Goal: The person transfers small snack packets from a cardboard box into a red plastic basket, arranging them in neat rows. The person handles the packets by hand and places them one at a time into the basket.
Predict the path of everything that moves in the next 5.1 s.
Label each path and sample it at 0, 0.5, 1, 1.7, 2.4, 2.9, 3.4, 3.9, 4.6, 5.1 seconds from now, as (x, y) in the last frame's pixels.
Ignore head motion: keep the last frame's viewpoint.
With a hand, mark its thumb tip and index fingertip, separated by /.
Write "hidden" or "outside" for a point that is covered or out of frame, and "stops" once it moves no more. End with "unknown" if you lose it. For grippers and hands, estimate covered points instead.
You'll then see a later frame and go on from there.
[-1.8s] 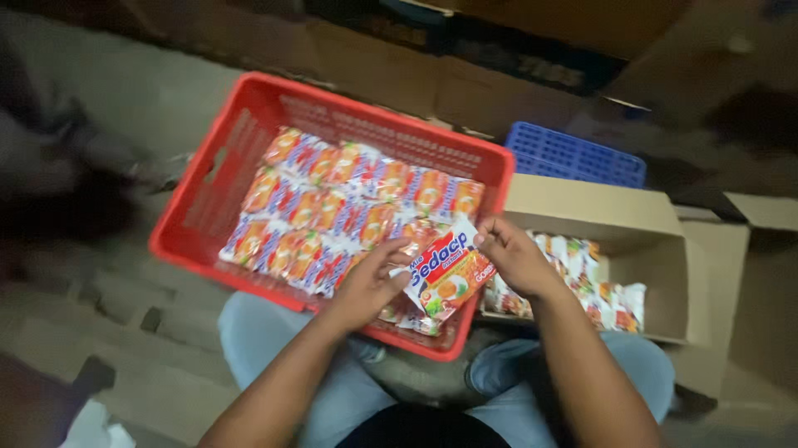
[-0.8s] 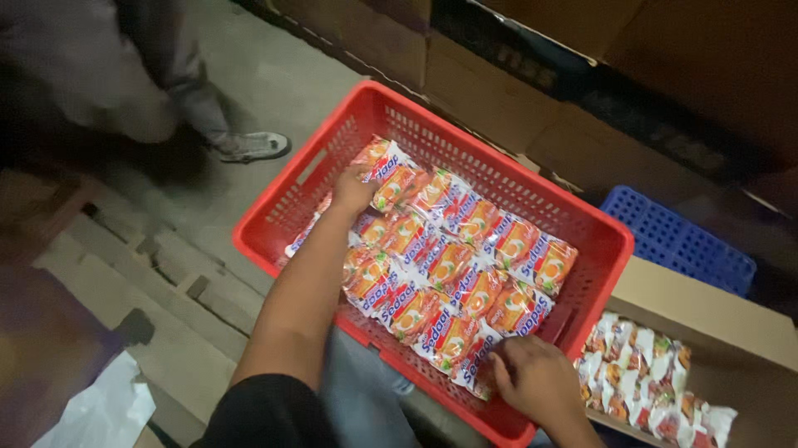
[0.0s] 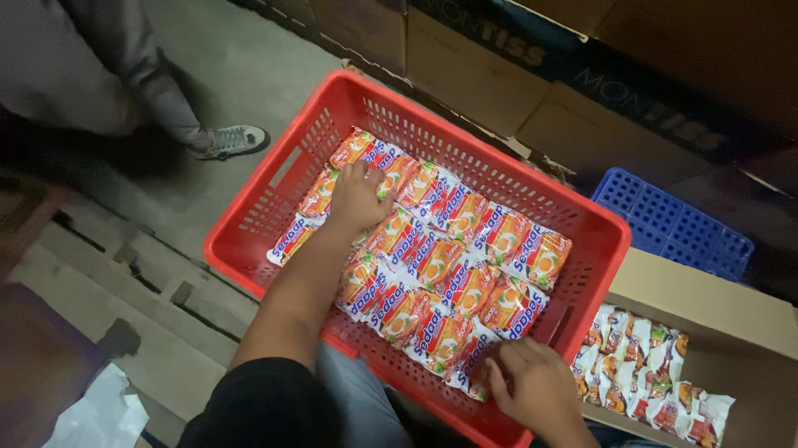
orange and white Sedaap noodle packet: (676, 352) (676, 352) (676, 352) (676, 352) (679, 347) (712, 372) (646, 392) (509, 348) (352, 219) (355, 217)
left hand: (391, 194)/(382, 176) (394, 193)/(390, 176) (478, 320)/(465, 296) (493, 392)/(471, 387) (488, 377)/(478, 374) (483, 375)/(474, 371) (488, 385)/(484, 369) (479, 384)/(488, 342) (326, 223)/(328, 211) (340, 221)/(325, 235)
right hand: (492, 363)/(508, 371) (490, 364)/(497, 363) (499, 364)/(509, 372) (724, 408)/(711, 404) (686, 369)/(697, 387) (759, 401)/(775, 412) (741, 434)/(727, 432) (574, 351)/(565, 348) (490, 357)/(493, 345) (481, 357)/(491, 347)

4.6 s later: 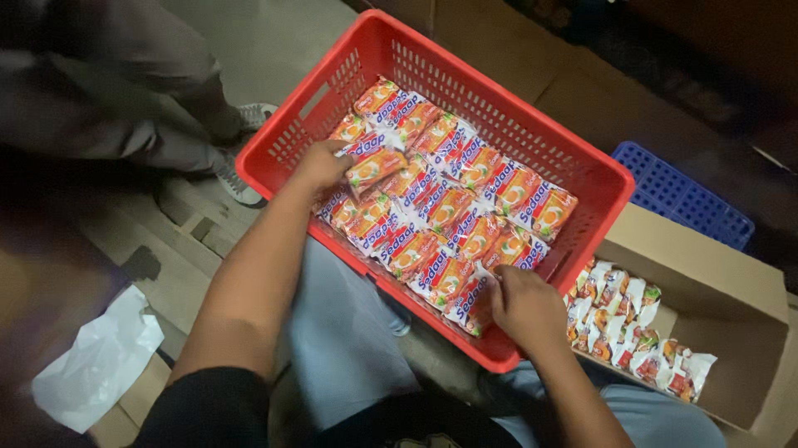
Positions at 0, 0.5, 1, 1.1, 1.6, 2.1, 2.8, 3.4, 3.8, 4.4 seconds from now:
orange and white Sedaap noodle packet: hidden hidden hidden hidden hidden (708, 320) (659, 306) (680, 310) (769, 349) (568, 314)
left hand: (349, 157)/(351, 147) (361, 160)/(345, 172) (362, 148)/(338, 149) (368, 137)/(346, 140) (507, 323)/(487, 314) (510, 338)/(505, 334) (506, 339)/(492, 332) (511, 344)/(503, 336) (519, 350)/(516, 344) (503, 297)/(512, 279)
right hand: (492, 282)/(495, 275) (483, 281)/(493, 275) (488, 286)/(497, 279) (487, 286)/(497, 279) (557, 300)/(545, 302) outside/(792, 400) (672, 314)/(677, 326) (685, 322)/(693, 327) outside (601, 295)/(601, 291)

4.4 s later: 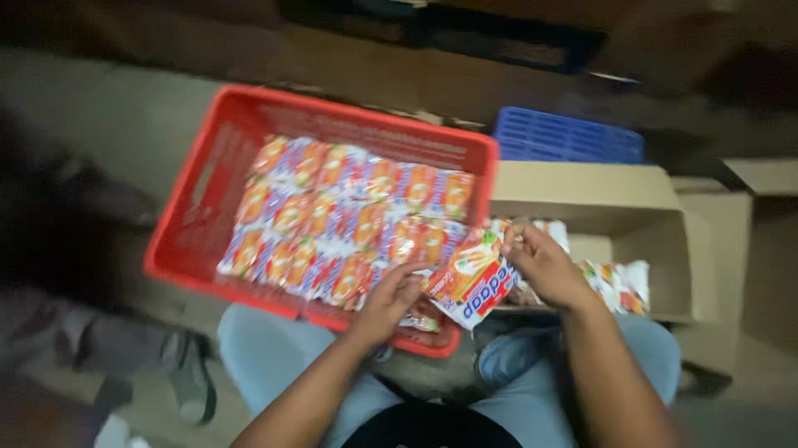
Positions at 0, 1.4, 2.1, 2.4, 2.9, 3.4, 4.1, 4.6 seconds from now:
orange and white Sedaap noodle packet: (474, 277) (254, 257) (265, 264) (259, 265) (239, 254) (239, 254) (274, 261) (261, 259)
left hand: (416, 286)/(424, 267) (248, 263)/(241, 256) (268, 266)/(259, 247) (266, 252)/(261, 229) (336, 285)/(351, 256) (314, 237)/(315, 217) (276, 231)/(272, 217) (399, 251)/(399, 237)
right hand: (500, 249)/(500, 245) (401, 291)/(406, 282) (402, 294)/(406, 282) (401, 292)/(407, 282) (405, 291)/(411, 282) (405, 291)/(410, 283) (402, 289)/(407, 282) (608, 230)/(606, 234)

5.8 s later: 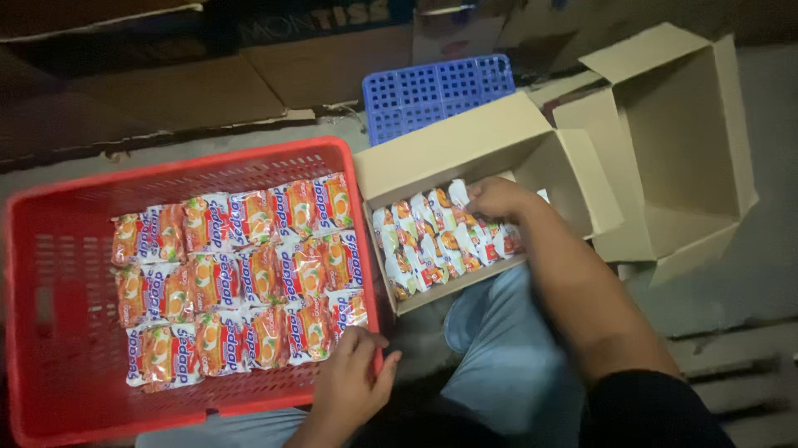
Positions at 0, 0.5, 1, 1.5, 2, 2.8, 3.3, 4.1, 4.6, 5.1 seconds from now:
orange and white Sedaap noodle packet: (460, 197) (479, 186) (377, 236) (174, 264) (113, 232) (118, 237) stops
left hand: (396, 355)/(384, 344) (393, 360)/(385, 340) (318, 301)/(311, 278) (143, 306)/(128, 288) (90, 256)/(69, 254) (110, 272)/(92, 244) (142, 315)/(148, 279) (341, 363)/(335, 358) (329, 348)/(321, 359) (330, 349)/(323, 355)
right hand: (467, 212)/(478, 212) (508, 175)/(517, 176) (392, 204)/(390, 205) (280, 277)/(288, 266) (299, 295)/(299, 283) (290, 295)/(296, 289) (300, 286)/(301, 283) (478, 161)/(478, 164) (440, 207)/(459, 209) (454, 206)/(467, 204)

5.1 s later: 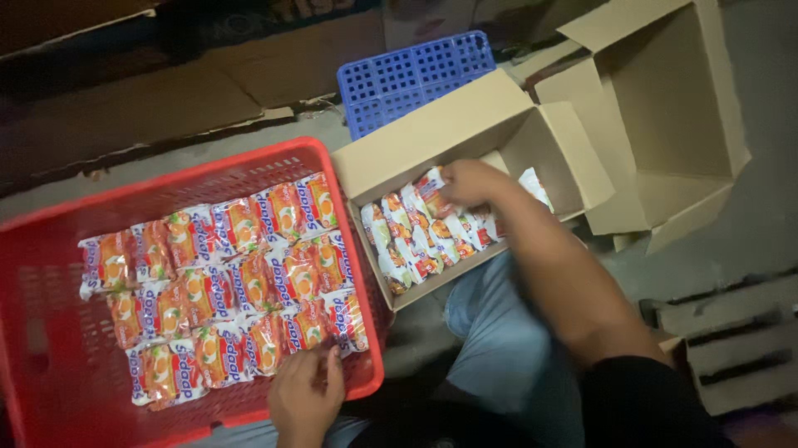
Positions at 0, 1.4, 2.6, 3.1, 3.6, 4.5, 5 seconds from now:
orange and white Sedaap noodle packet: (433, 193) (84, 337) (113, 317) (120, 322) stops
orange and white Sedaap noodle packet: hidden hidden hidden (414, 207) (414, 207) (429, 197) (397, 238)
left hand: (334, 353)/(328, 358) (88, 362)/(58, 356) (127, 348)/(111, 333) (314, 383)/(304, 395) (320, 366)/(306, 390) (321, 365)/(313, 370) (301, 363)/(301, 353)
right hand: (447, 194)/(459, 191) (283, 328)/(290, 312) (281, 315)/(288, 318) (438, 160)/(438, 185) (447, 196)/(457, 200) (456, 199)/(465, 202) (433, 218)/(427, 208)

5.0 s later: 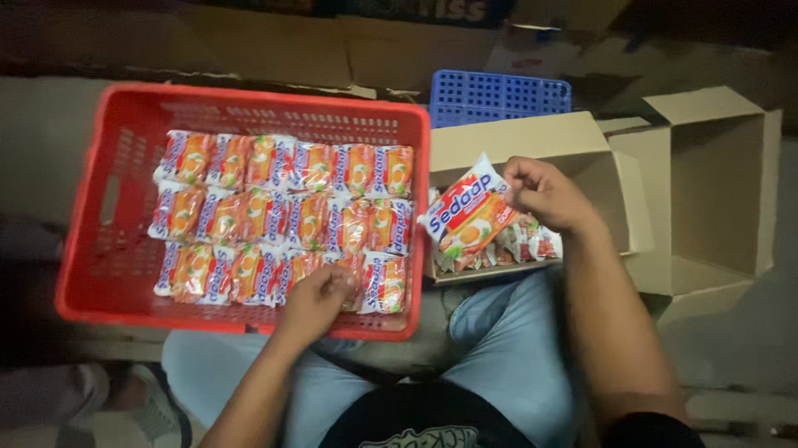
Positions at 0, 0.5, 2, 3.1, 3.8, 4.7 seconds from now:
orange and white Sedaap noodle packet: (470, 209) (346, 243) (170, 261) (184, 264) (165, 267) (165, 267)
left hand: (352, 286)/(353, 279) (323, 261)/(314, 229) (140, 266)/(147, 267) (169, 271)/(165, 258) (367, 303)/(354, 282) (366, 289)/(366, 279)
right hand: (508, 201)/(506, 191) (379, 226)/(376, 219) (360, 246)/(369, 241) (360, 247)/(368, 240) (512, 156)/(512, 160) (455, 212)/(469, 215)

